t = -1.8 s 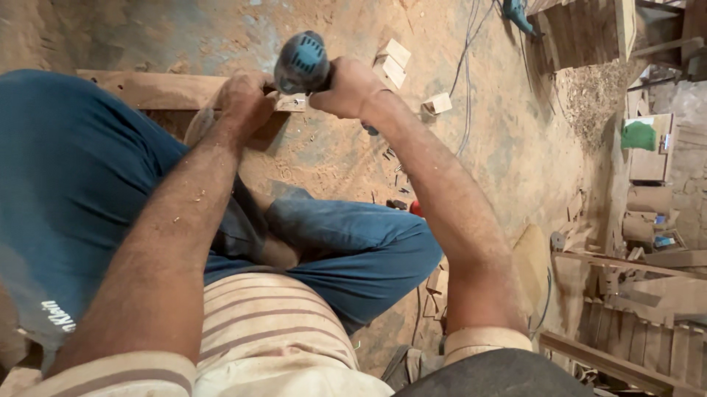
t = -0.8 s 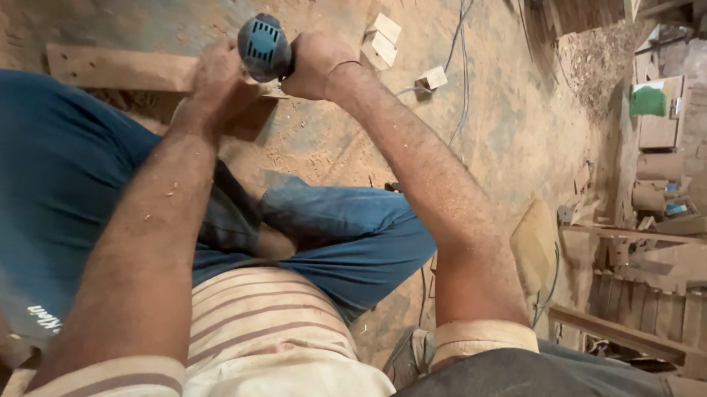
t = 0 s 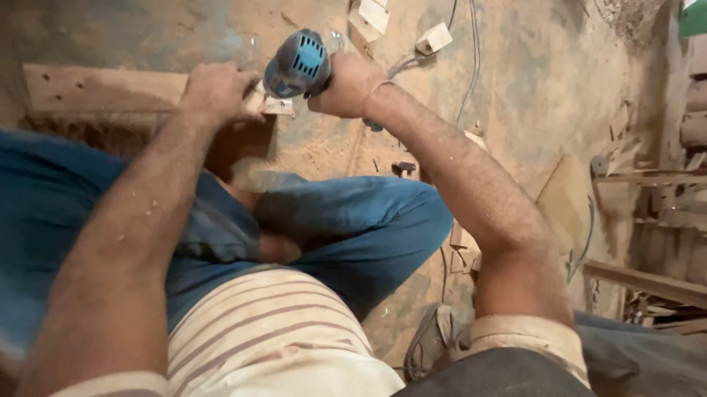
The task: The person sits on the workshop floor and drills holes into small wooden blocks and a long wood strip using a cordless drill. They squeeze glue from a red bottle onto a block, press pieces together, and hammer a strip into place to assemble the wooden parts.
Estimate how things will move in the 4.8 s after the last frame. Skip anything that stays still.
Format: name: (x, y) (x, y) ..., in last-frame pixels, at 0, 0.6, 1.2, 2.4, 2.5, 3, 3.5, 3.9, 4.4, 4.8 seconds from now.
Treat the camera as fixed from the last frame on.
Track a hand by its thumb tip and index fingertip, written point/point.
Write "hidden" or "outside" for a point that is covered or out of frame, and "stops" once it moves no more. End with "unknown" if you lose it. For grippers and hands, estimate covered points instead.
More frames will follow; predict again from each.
teal cordless drill: (300, 66) (301, 77) (305, 83) (309, 75) (307, 76) (312, 67) (314, 83) (317, 94) stops
left hand: (269, 121)/(265, 75) (266, 119)/(262, 81) (271, 120)/(264, 80) (275, 120)/(260, 79) (275, 118)/(259, 81) (276, 121)/(262, 77) (277, 116)/(264, 81) (273, 113)/(265, 85) (271, 111)/(264, 89) (272, 105)/(266, 84)
right hand: (314, 100)/(329, 89) (321, 107)/(330, 96) (320, 113)/(328, 98) (320, 106)/(325, 94) (320, 106)/(326, 94) (322, 105)/(326, 88) (329, 112)/(332, 97) (326, 119)/(333, 103) (327, 117)/(327, 95) (331, 118)/(332, 97)

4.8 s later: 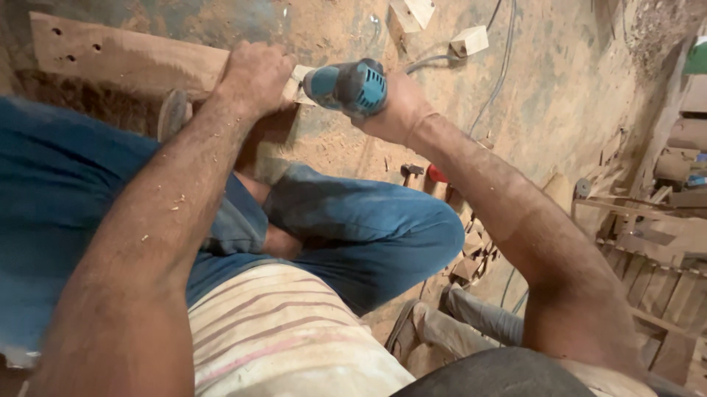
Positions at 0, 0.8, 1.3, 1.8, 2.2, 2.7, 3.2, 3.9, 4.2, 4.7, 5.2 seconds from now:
teal cordless drill: (348, 87) (384, 124) (367, 106) (366, 103) (357, 91) (358, 93) (388, 95) (332, 129) (357, 142) stops
left hand: (292, 91)/(290, 66) (294, 106)/(297, 60) (305, 111)/(293, 57) (293, 106)/(285, 55) (300, 109)/(293, 61) (301, 108)/(294, 59) (295, 105)/(295, 58) (294, 105)/(293, 58) (295, 97)/(292, 58) (289, 99)/(286, 59) (283, 101)/(287, 58)
right hand: (355, 119)/(360, 97) (360, 136)/(379, 112) (356, 129)/(362, 113) (355, 128)/(360, 120) (354, 121)/(357, 102) (354, 121)/(357, 102) (374, 121)/(384, 103) (316, 132)/(336, 96) (293, 125)/(312, 80) (294, 129)/(294, 82) (298, 122)/(307, 92)

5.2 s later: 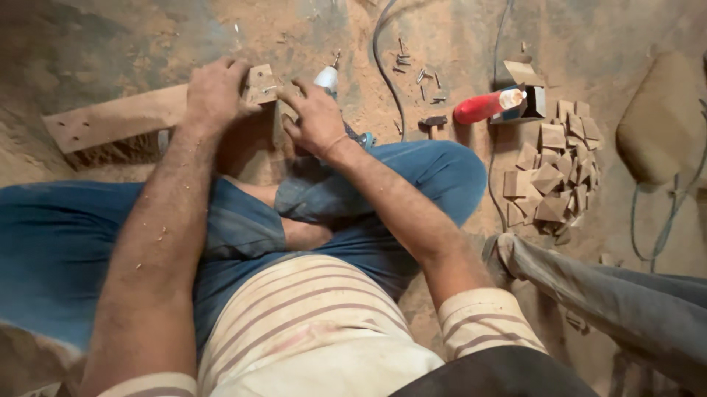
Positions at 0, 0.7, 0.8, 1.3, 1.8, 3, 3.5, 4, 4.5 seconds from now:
long wood strip with attached block: (161, 108) (257, 60) (255, 61) (255, 60) (255, 59) (153, 89) (143, 96) (145, 76) (195, 29)
left hand: (265, 103)/(252, 62) (260, 95)/(264, 51) (257, 96)/(264, 51) (252, 93)/(258, 49) (250, 90)/(252, 46) (269, 90)/(258, 22) (267, 92)/(253, 32) (271, 79)/(259, 16) outside
right hand: (285, 117)/(278, 84) (272, 88)/(282, 44) (268, 89)/(276, 45) (264, 88)/(273, 55) (264, 89)/(273, 57) (273, 83)/(282, 42) (273, 82)/(280, 50) (292, 69)/(297, 58) (270, 103)/(279, 69)

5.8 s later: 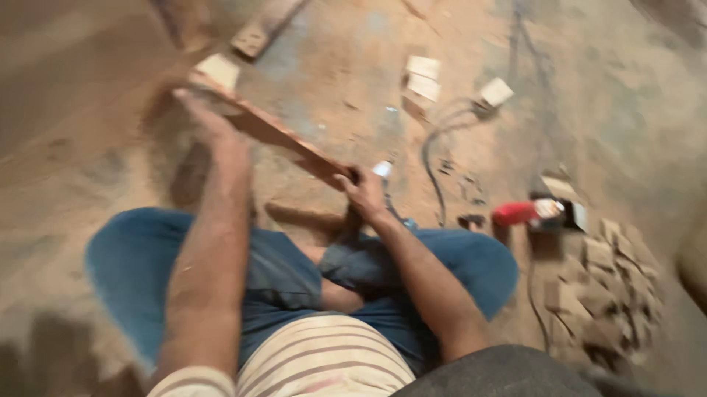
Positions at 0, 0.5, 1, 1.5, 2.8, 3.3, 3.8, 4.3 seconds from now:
long wood strip with attached block: (271, 130) (289, 133) (297, 135) (283, 143) (238, 135) stops
tapered wooden block: (421, 93) (421, 93) (421, 93) (421, 93) (421, 93) (422, 89) (402, 108) (343, 178)
left hand: (166, 81)/(191, 77) (276, 107)/(267, 107) (286, 110)/(264, 115) (252, 118)/(261, 136) (306, 143)/(306, 143) (320, 179)/(319, 172) (333, 172)/(324, 160) (341, 201)/(342, 155)
right hand: (333, 173)/(341, 163) (337, 162)/(334, 173) (344, 160)/(342, 163) (343, 163)/(348, 152) (380, 120)/(385, 118) (420, 101)/(445, 68) (423, 97)/(410, 120) (369, 153)/(362, 177)

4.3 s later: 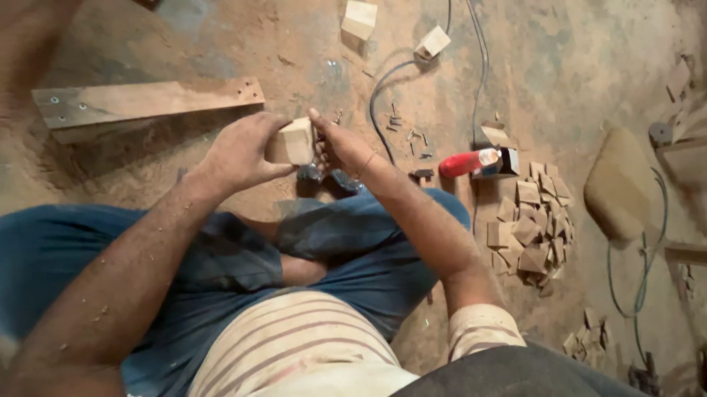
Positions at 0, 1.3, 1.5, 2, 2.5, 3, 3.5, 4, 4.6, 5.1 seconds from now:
tapered wooden block: (291, 142) (280, 137) (274, 137) (292, 131) (287, 134) (291, 140) (286, 136) (274, 115) (277, 154) (289, 131)
left hand: (293, 167)/(287, 117) (269, 122)/(288, 118) (244, 106)/(287, 119) (295, 152)/(292, 127) (296, 158)/(287, 127) (300, 163)/(290, 132) (293, 147)/(288, 127) (290, 139)/(261, 102) (287, 170)/(283, 133) (300, 157)/(283, 125)
right hand: (315, 112)/(310, 140) (308, 137)/(299, 127) (306, 140)/(296, 131) (318, 127)/(309, 114) (303, 145)/(298, 129) (303, 145)/(305, 139) (331, 112)/(324, 120) (343, 116)/(346, 104) (277, 165)/(293, 118) (359, 122)/(356, 107)

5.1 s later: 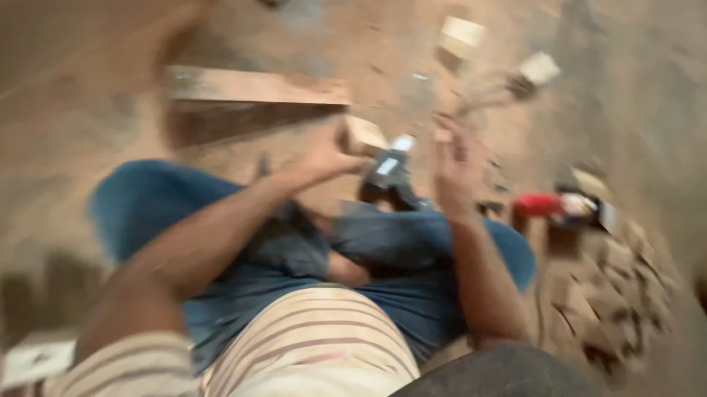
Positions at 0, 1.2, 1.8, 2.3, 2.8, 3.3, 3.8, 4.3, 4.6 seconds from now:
tapered wooden block: (363, 137) (367, 122) (374, 116) (374, 113) (365, 105) (372, 109) stops
red glue bottle: (547, 206) (542, 206) (497, 149) (438, 74) (443, 77) (491, 39) (469, 42) (433, 52) (435, 60)
left hand: (368, 164)/(360, 130) (374, 146)/(364, 113) (391, 139)/(369, 83) (382, 143)/(375, 96) (377, 127)/(365, 92) (374, 133)/(369, 99) (377, 137)/(372, 91) stops
right hand: (436, 141)/(436, 125) (536, 227)/(540, 212) (488, 124)/(495, 104) (413, 103)/(425, 76) (379, 3)/outside (497, 53)/(522, 21) (455, 69)/(486, 27) (442, 71)/(466, 31) (439, 76)/(463, 33)

